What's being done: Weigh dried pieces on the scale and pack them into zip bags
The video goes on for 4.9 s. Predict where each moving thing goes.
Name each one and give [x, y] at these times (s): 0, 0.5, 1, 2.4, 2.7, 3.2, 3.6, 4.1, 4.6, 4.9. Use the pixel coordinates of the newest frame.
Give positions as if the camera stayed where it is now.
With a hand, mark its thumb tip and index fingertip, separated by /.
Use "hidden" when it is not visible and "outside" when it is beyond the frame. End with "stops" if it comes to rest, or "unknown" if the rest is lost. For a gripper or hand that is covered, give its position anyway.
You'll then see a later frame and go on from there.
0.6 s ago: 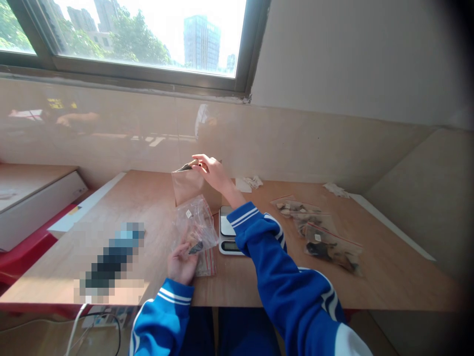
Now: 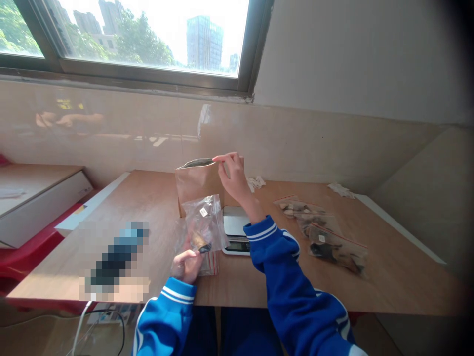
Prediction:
clear zip bag with red seal: [203, 223] [206, 224] [209, 229] [198, 227] [199, 226] [199, 226] [214, 241] [241, 257] [222, 256] [239, 230]
small bunch of dried slices: [201, 242] [201, 238] [206, 234] [202, 157] hidden hidden hidden hidden hidden hidden
left hand: [198, 251]/[194, 219] [202, 241]/[194, 222] [207, 241]/[200, 225] [198, 241]/[191, 223] [199, 241]/[192, 223] [192, 239]/[194, 224] [198, 246]/[201, 231] [216, 233]/[224, 228] [199, 230]/[205, 229] [204, 235]/[214, 227]
right hand: [221, 167]/[214, 162] [217, 220]/[224, 215] [206, 243]/[203, 229] [205, 155]/[203, 149] [206, 163]/[195, 160] [223, 173]/[217, 162] [235, 218]/[223, 219] [263, 232]/[245, 232] [261, 244]/[242, 235] [246, 244]/[247, 246]

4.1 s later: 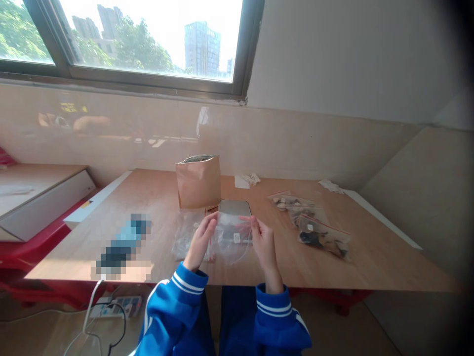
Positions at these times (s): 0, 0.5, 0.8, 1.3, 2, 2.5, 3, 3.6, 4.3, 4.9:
clear zip bag with red seal: [233, 237] [223, 237] [238, 215] [236, 217] [229, 221] [203, 235] stops
clear zip bag with red seal: [324, 239] [324, 239] [324, 239] [324, 239] [324, 239] [324, 239] [325, 240] [322, 241] [289, 232] [248, 244]
left hand: [212, 218]/[220, 216] [197, 214]/[202, 215] [201, 219]/[211, 214] [213, 238]/[216, 246] [204, 246]/[203, 258] [174, 246]/[176, 259] [176, 246]/[180, 246] [197, 252]/[194, 235] [208, 241]/[206, 226] [237, 245]/[233, 252]
right hand: [253, 217]/[238, 220] [251, 226]/[235, 222] [238, 226]/[239, 230] [233, 233]/[235, 240] [242, 234]/[238, 232] [296, 243]/[299, 232] [302, 247]/[305, 240] [305, 247]/[316, 239] [296, 233]/[292, 231] [252, 228]/[246, 230]

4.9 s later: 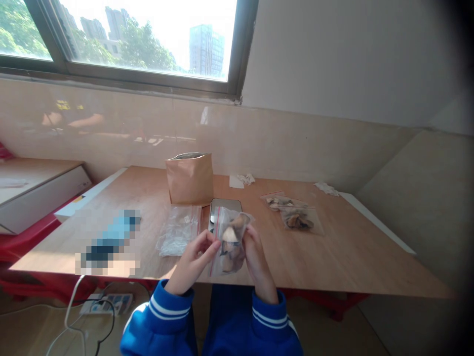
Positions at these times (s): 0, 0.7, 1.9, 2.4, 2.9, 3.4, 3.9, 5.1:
clear zip bag with red seal: [230, 241] [211, 235] [210, 233] [208, 235] [209, 234] [201, 234] [189, 233] [183, 221]
handful of dried slices: hidden hidden hidden [235, 231] [226, 230] [217, 229] [207, 228] [228, 200]
small bunch of dried slices: hidden hidden hidden hidden hidden hidden [190, 257] [185, 237]
left hand: [220, 242]/[216, 250] [206, 231]/[206, 243] [194, 230]/[215, 229] [198, 231]/[208, 227] [197, 235]/[203, 223] [192, 233]/[200, 224] [184, 234]/[195, 224] [181, 223]/[189, 218]
right hand: [237, 226]/[232, 228] [211, 232]/[213, 245] unknown

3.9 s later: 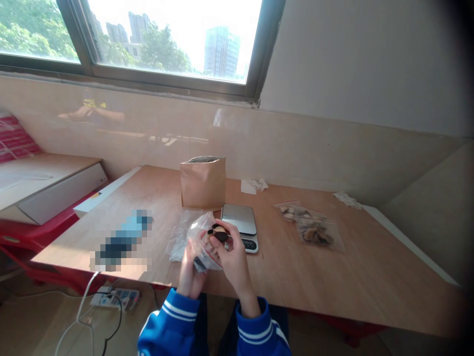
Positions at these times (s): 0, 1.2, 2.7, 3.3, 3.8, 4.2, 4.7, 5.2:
clear zip bag with red seal: [204, 244] [200, 231] stops
handful of dried slices: [221, 236] [241, 207] hidden [200, 158] [201, 160] [199, 162] [201, 160] hidden
small bunch of dried slices: [200, 263] [195, 241] stops
left hand: [195, 239]/[206, 229] [191, 226]/[200, 221] stops
right hand: [214, 237]/[217, 222] [247, 200]/[245, 203] unknown

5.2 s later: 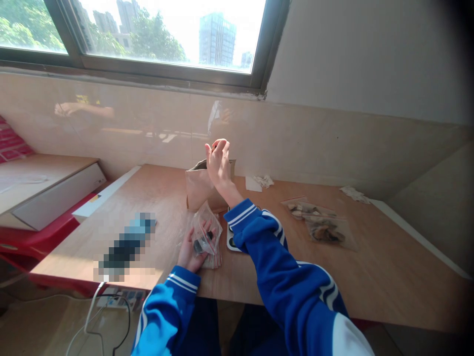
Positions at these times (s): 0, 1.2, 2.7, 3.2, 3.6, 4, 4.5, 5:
small bunch of dried slices: [201, 243] hidden [213, 239] [210, 237] [212, 232] [224, 208] [208, 157] hidden
right hand: [205, 147]/[205, 148] [194, 255]/[201, 240] [209, 244]/[204, 239] [209, 247]/[199, 239] [215, 235]/[207, 231] [224, 206]/[222, 202] [212, 159]/[210, 156] [204, 177]/[214, 177]

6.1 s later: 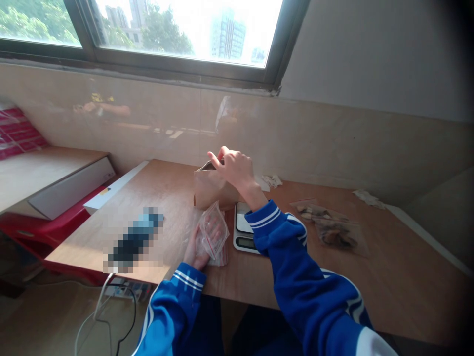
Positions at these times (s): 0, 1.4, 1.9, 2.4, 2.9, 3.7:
clear zip bag with red seal: [212, 233] [233, 225] [210, 228] [210, 227] [205, 234] [205, 234]
clear zip bag with red seal: [338, 235] [338, 235] [338, 235] [340, 235] [342, 234] [253, 236]
brown kraft paper pouch: [215, 187] [219, 177] stops
left hand: [203, 225]/[210, 217] [226, 241]/[218, 235] [203, 236]/[194, 229] [213, 240]/[215, 226] [208, 240]/[211, 227] [251, 239]/[248, 253]
right hand: [211, 153]/[221, 161] [240, 237]/[245, 237] [273, 231]/[272, 230] [321, 239]/[327, 232] [344, 241]/[353, 235] [249, 247]/[251, 259]

